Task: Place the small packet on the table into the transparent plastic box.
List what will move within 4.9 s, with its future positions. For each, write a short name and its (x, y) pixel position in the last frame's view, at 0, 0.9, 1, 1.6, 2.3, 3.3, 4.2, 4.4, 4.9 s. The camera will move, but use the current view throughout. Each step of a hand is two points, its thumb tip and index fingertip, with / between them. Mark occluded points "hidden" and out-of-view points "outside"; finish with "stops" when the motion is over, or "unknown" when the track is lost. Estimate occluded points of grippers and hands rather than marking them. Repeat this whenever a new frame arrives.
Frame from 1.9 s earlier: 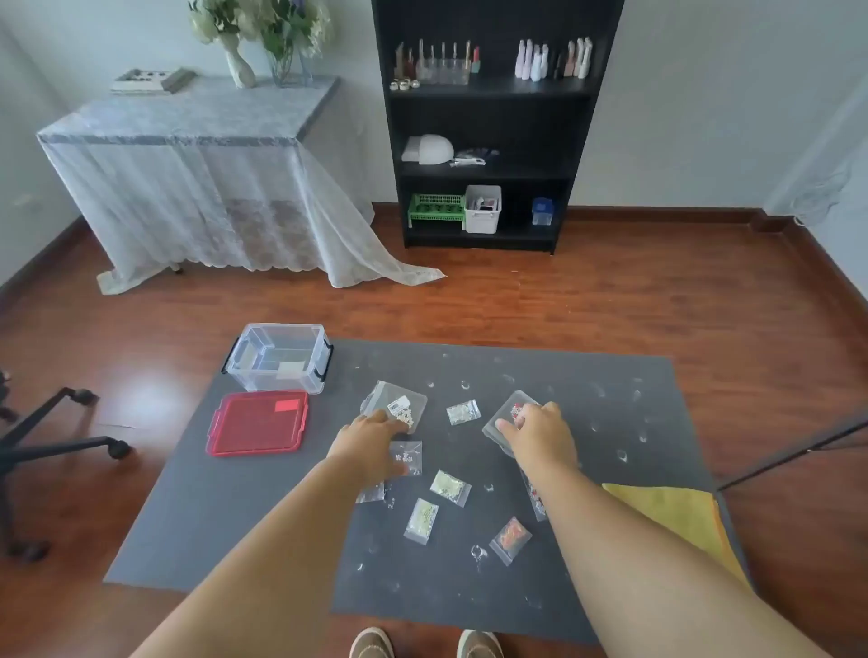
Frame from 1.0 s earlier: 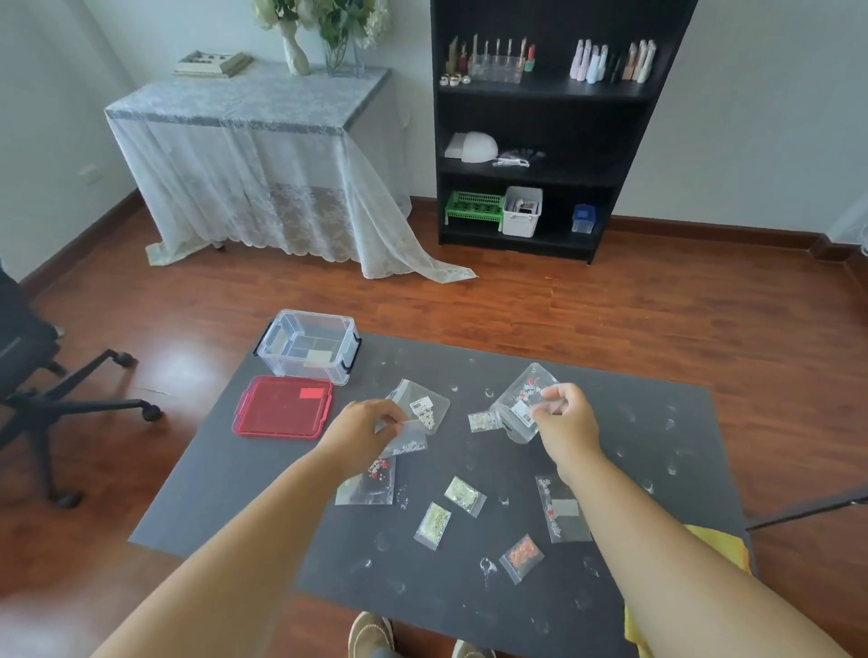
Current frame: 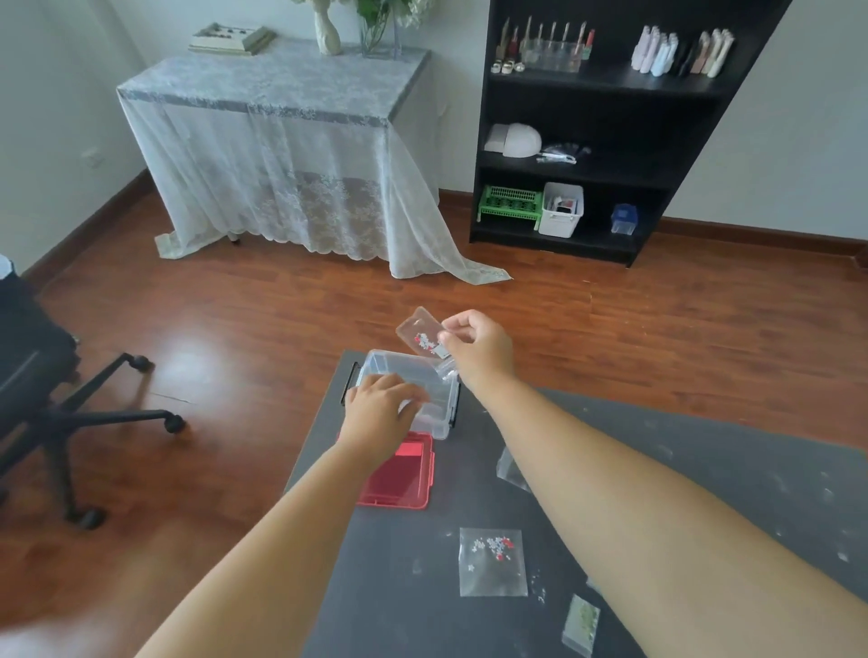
clear packet with white card: (510, 469) (510, 469) (510, 469) (531, 464) (544, 464) (409, 369) hidden hidden hidden
clear packet of red and white beads: (492, 562) (492, 562) (492, 562) (497, 558) (465, 528) (376, 356) hidden hidden hidden
left hand: (417, 397)/(426, 396) (411, 397)/(420, 378) (437, 441)/(448, 425) (499, 594)/(491, 515) (465, 536)/(455, 535) (369, 364)/(362, 350) (437, 397)/(451, 380) (527, 510)/(541, 489) (595, 648)/(587, 588)
right hand: (443, 334)/(443, 329) (503, 381)/(490, 371) (520, 414)/(513, 401) (534, 478)/(533, 443) (543, 467)/(550, 461) (441, 379)/(412, 358) (587, 439)/(575, 415) (652, 502)/(647, 477) (715, 611)/(727, 585)

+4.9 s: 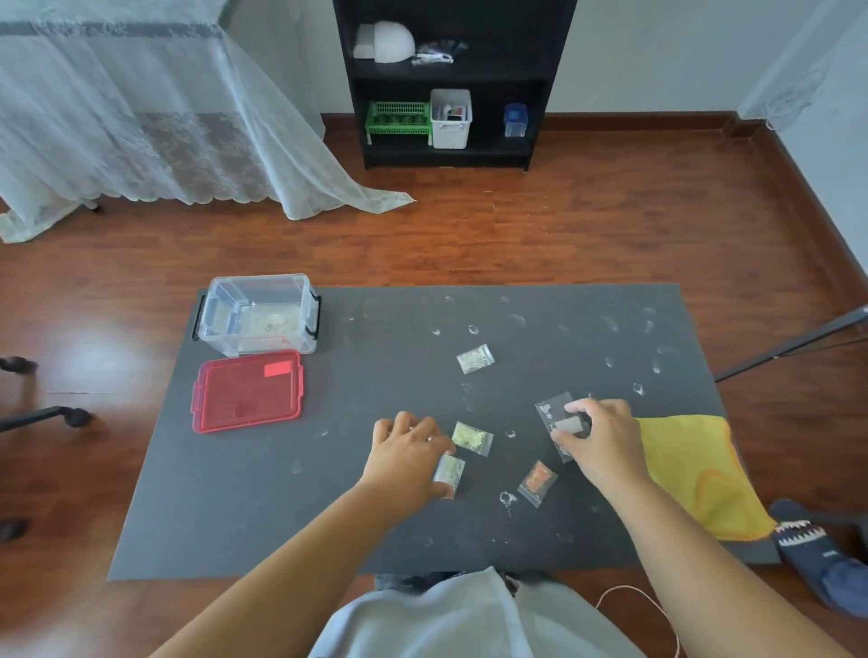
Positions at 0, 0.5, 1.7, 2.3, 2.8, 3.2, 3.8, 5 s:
small packet of green beads: (449, 473) (445, 444) hidden hidden hidden hidden hidden hidden
clear packet with grey label: (563, 425) (554, 407) hidden hidden hidden hidden hidden hidden
small packet of white beads: (475, 358) (475, 358) (475, 358) (475, 358) (493, 367) (516, 394) hidden hidden
small packet of orange beads: (537, 483) (537, 483) (537, 483) (537, 483) (537, 483) (537, 483) (529, 479) (308, 298)
left hand: (457, 487)/(453, 445) (434, 429)/(440, 431) (236, 299)/(243, 310) (376, 358)/(383, 342) (472, 438)/(477, 408) (469, 441)/(463, 438) (476, 459)/(472, 452) (238, 330)/(252, 320)
right hand: (555, 435)/(566, 413) (558, 405)/(546, 373) (290, 280)/(267, 278) (453, 341)/(432, 332) (494, 376)/(487, 357) (524, 406)/(518, 399) (549, 481)/(528, 474) (311, 300)/(301, 300)

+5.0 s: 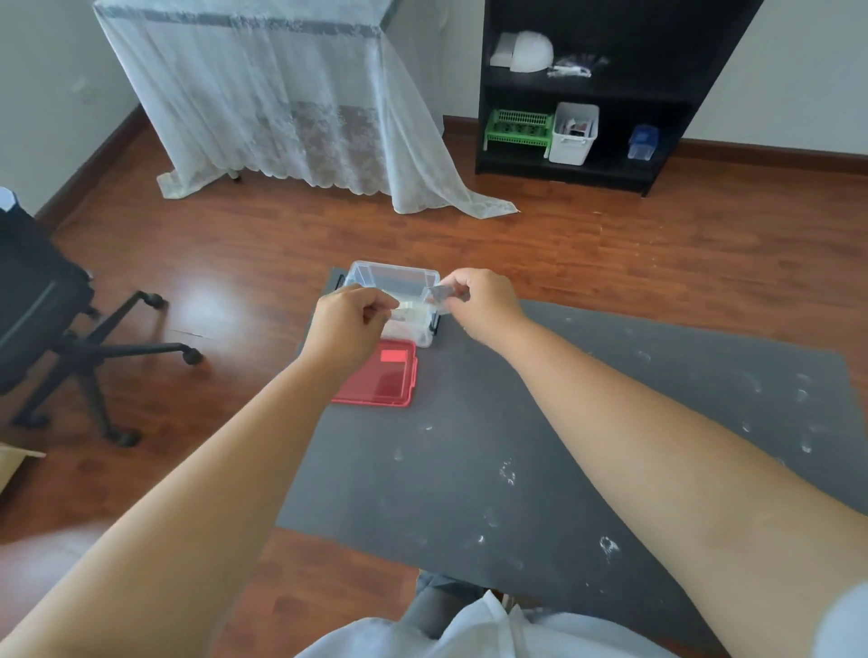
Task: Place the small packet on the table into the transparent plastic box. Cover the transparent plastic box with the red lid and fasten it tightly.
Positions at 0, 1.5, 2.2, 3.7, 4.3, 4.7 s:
red plastic lid: (377, 374) (396, 365) (384, 285) (392, 296) (377, 283) (371, 279)
transparent plastic box: (393, 301) (393, 301) (393, 301) (391, 313) (376, 300) (371, 297)
left hand: (378, 315)/(391, 307) (340, 373)/(344, 352) (338, 288)/(333, 275) (339, 294)/(344, 283) (324, 282)/(325, 270) (319, 278)/(332, 263)
right hand: (447, 298)/(437, 297) (447, 370)/(440, 353) (427, 289)/(439, 263) (429, 302)/(425, 299) (404, 291)/(436, 271) (400, 288)/(432, 268)

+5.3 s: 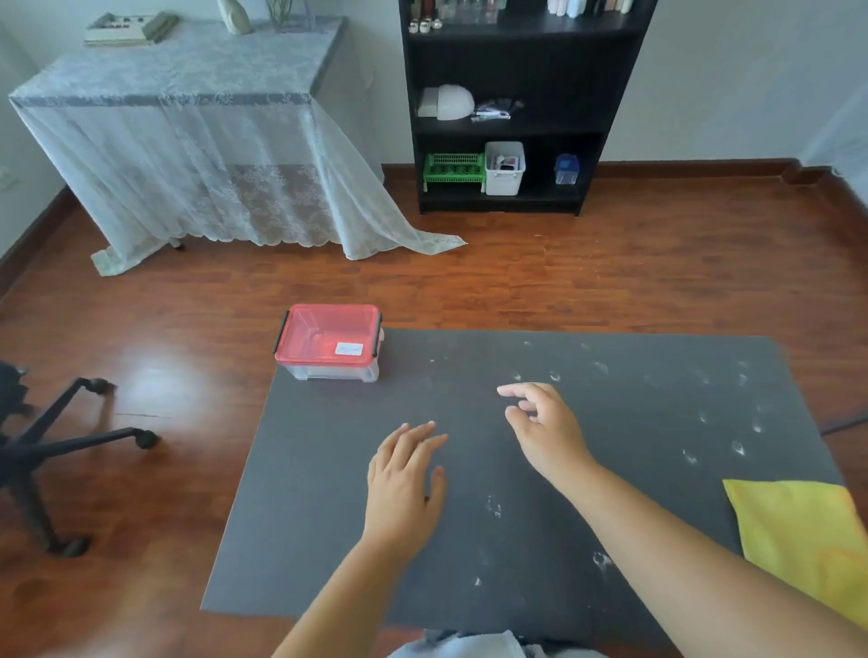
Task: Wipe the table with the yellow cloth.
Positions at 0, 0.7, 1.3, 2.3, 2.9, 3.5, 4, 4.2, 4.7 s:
yellow cloth: (800, 545) (797, 568) (634, 489) (562, 542) (532, 539) (499, 520) (464, 459) (458, 518) (484, 426)
left hand: (435, 471)/(443, 440) (467, 537)/(457, 502) (469, 535)/(458, 501) (458, 530)/(448, 496) (347, 517)/(330, 488) (323, 530)/(316, 491) (315, 532)/(307, 492) (318, 531)/(306, 491) (372, 510)/(351, 468)
right hand: (512, 409)/(493, 393) (752, 562)/(756, 513) (603, 501)/(592, 465) (532, 585)/(514, 533) (506, 597)/(475, 558) (467, 571)/(439, 541) (421, 486)/(406, 455) (415, 564)/(395, 527) (439, 444)/(430, 413)

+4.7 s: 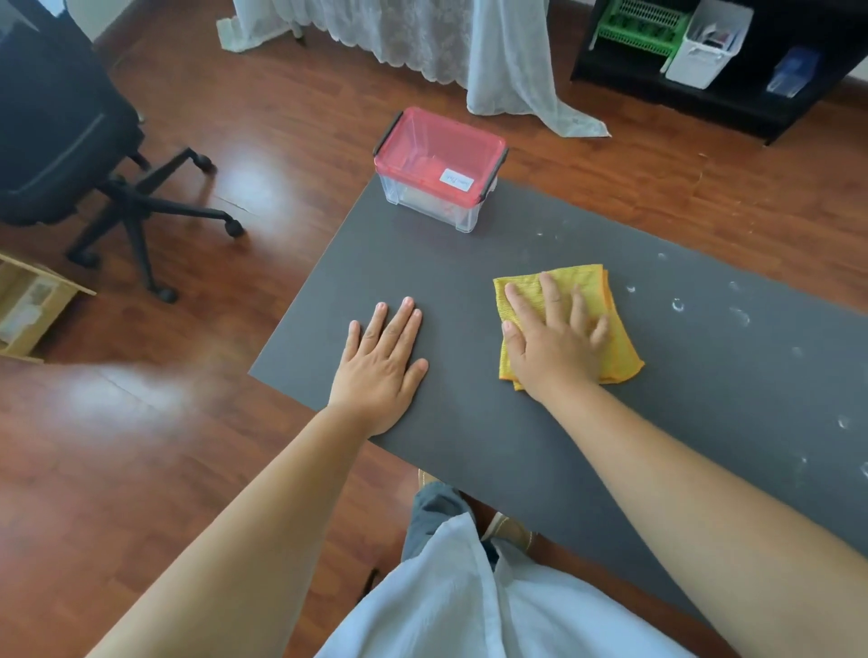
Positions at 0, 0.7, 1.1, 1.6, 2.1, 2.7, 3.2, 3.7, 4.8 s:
yellow cloth: (564, 327) (567, 317) (594, 261) (593, 319) (636, 410) (609, 442) (648, 419) (567, 395) (855, 540)
left hand: (422, 356)/(414, 309) (477, 319)/(478, 275) (479, 312)/(481, 272) (506, 314)/(508, 274) (544, 332)/(554, 296) (492, 342)/(510, 309) (460, 364)/(466, 326) (421, 368)/(422, 328) (641, 420)/(647, 371)
right hand: (512, 323)/(514, 289) (522, 291)/(540, 257) (560, 229)/(582, 202) (549, 292)/(563, 258) (580, 380)/(605, 341) (549, 417)/(572, 373) (591, 394)/(602, 351) (512, 396)/(498, 362) (808, 483)/(822, 454)

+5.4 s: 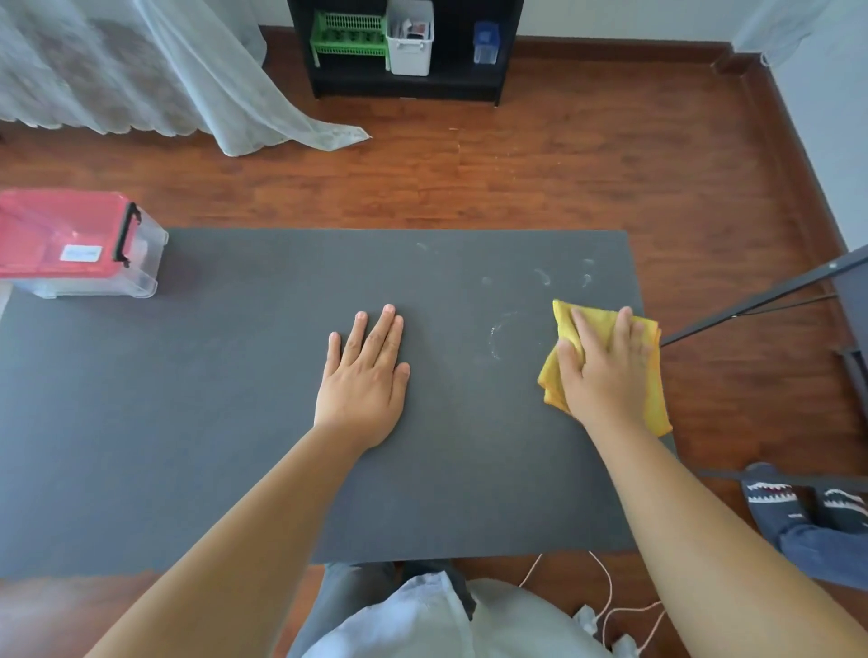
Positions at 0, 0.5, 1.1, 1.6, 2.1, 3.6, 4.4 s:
yellow cloth: (605, 368) (568, 367) (522, 346) (516, 278) (517, 298) (492, 337) (494, 375)
left hand: (399, 361)/(392, 317) (401, 351)/(395, 307) (397, 341)/(390, 298) (396, 338)/(388, 296) (354, 340)/(343, 297) (315, 369)/(303, 327) (271, 438)/(263, 392)
right hand: (566, 343)/(578, 318) (523, 352)/(532, 315) (480, 347)/(472, 313) (477, 263)/(486, 233) (480, 284)/(485, 254) (448, 333)/(449, 297) (452, 368)/(455, 332)

